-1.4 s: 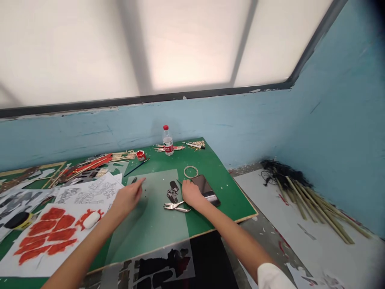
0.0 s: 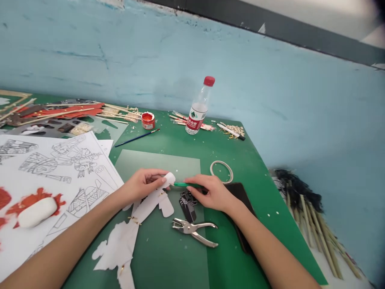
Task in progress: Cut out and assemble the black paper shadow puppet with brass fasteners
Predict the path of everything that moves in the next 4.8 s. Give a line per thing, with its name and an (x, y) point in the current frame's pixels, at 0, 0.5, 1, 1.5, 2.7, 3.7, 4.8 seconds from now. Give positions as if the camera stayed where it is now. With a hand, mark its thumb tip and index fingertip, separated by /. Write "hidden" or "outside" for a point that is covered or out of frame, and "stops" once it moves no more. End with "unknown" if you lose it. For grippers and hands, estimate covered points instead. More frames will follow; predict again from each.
jointed paper shadow puppet, black with white back: (135, 221) (130, 221) (129, 220) (131, 220) (142, 220) (148, 219) (157, 218)
green craft knife: (182, 185) (181, 188) (180, 187) (183, 185) (183, 176) (178, 175) (177, 175)
left hand: (168, 179)/(171, 175) (169, 185)/(171, 183) (168, 183)/(172, 183) (166, 182)/(174, 175) (168, 176)/(171, 168) (168, 172)/(166, 174) (169, 176)/(169, 169)
right hand: (189, 188)/(183, 183) (190, 190)/(183, 185) (189, 188)/(181, 184) (191, 187)/(183, 183) (192, 181)/(184, 172) (188, 182)/(178, 169) (185, 182)/(177, 167)

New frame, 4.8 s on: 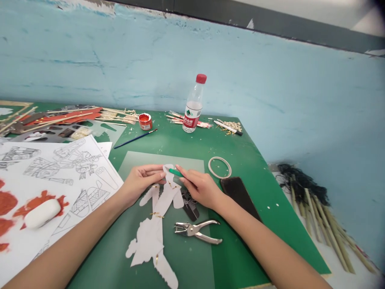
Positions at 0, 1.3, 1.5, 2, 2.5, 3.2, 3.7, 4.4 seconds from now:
jointed paper shadow puppet, black with white back: (157, 215) (157, 216) (157, 217) (159, 216) (160, 216) (161, 214) (158, 217) (136, 223)
green craft knife: (176, 173) (175, 173) (176, 173) (176, 174) (176, 173) (175, 173) (177, 173) (196, 163)
left hand: (167, 173)/(168, 167) (166, 172)/(166, 174) (166, 172)/(165, 174) (166, 173)/(165, 174) (165, 172)/(163, 174) (166, 172)/(164, 174) (165, 172)/(164, 173) (174, 183)/(176, 174)
right hand: (183, 179)/(175, 165) (184, 179)/(175, 166) (184, 180)/(175, 167) (184, 179)/(175, 166) (183, 180)/(174, 166) (181, 180)/(173, 163) (183, 181)/(174, 167) (201, 162)/(195, 172)

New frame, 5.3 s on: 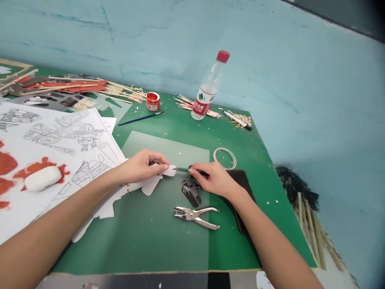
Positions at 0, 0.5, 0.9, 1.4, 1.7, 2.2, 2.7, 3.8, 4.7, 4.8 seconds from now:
green craft knife: (183, 169) (183, 170) (183, 168) (184, 168) (183, 168) (183, 172) (183, 175) (184, 175) (184, 180) (184, 180)
left hand: (172, 167)/(171, 170) (173, 167)/(170, 170) (174, 166)/(170, 168) (173, 164)/(169, 167) (174, 165)/(170, 167) (174, 168)/(170, 170) (175, 171)/(173, 173) (175, 171)/(177, 168) (175, 176)/(175, 169) (176, 177)/(175, 170)
right hand: (191, 170)/(190, 176) (191, 171)/(190, 176) (191, 171)/(190, 176) (191, 170)/(190, 176) (190, 171)/(190, 177) (189, 172)/(191, 180) (190, 174)/(194, 182) (190, 175)/(197, 183) (190, 179)/(200, 187) (190, 179)/(201, 188)

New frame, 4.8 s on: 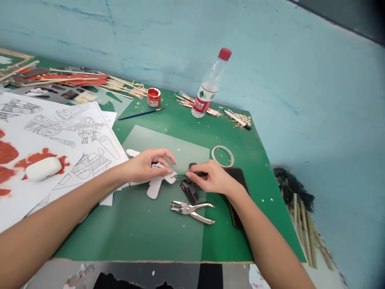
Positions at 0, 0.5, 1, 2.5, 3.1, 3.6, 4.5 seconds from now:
green craft knife: (182, 175) (182, 175) (182, 177) (185, 158) stops
left hand: (174, 171)/(173, 165) (173, 170)/(171, 163) (173, 173)/(172, 166) (174, 156)/(171, 156) (175, 152)/(168, 156) (173, 154)/(167, 158) (173, 155)/(167, 158)
right hand: (187, 174)/(198, 183) (188, 175)/(199, 184) (187, 177)/(200, 184) (191, 160)/(192, 169) stops

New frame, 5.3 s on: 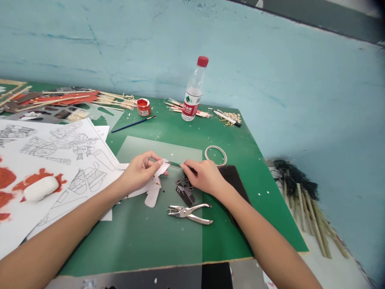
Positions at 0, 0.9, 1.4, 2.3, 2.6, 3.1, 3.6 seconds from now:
green craft knife: (176, 164) (179, 161) (179, 162) (173, 170) (180, 163) (180, 162) (263, 121)
left hand: (166, 161)/(161, 164) (169, 163)/(166, 166) (172, 166)/(169, 168) (173, 172)/(170, 171) (172, 166)/(171, 168) (171, 165)/(170, 168) (165, 159)/(162, 163)
right hand: (182, 166)/(184, 171) (171, 170)/(175, 165) (174, 166)/(173, 166) (178, 173)/(173, 169) (175, 169)/(176, 164) (172, 168)/(174, 174) (252, 124)/(247, 138)

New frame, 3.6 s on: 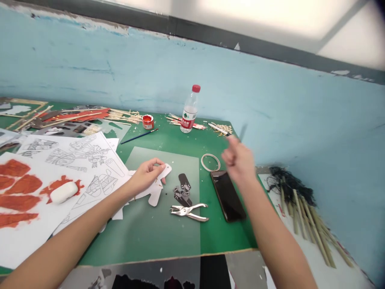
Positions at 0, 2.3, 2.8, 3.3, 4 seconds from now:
jointed paper shadow puppet, black with white back: (136, 196) (125, 191) (155, 159) (160, 183) (160, 183)
green craft knife: (242, 134) hidden hidden hidden (194, 223)
left hand: (167, 165)/(165, 168) (158, 180)/(160, 169) (133, 197)/(147, 198) (127, 202)/(147, 185) (150, 212)/(158, 195)

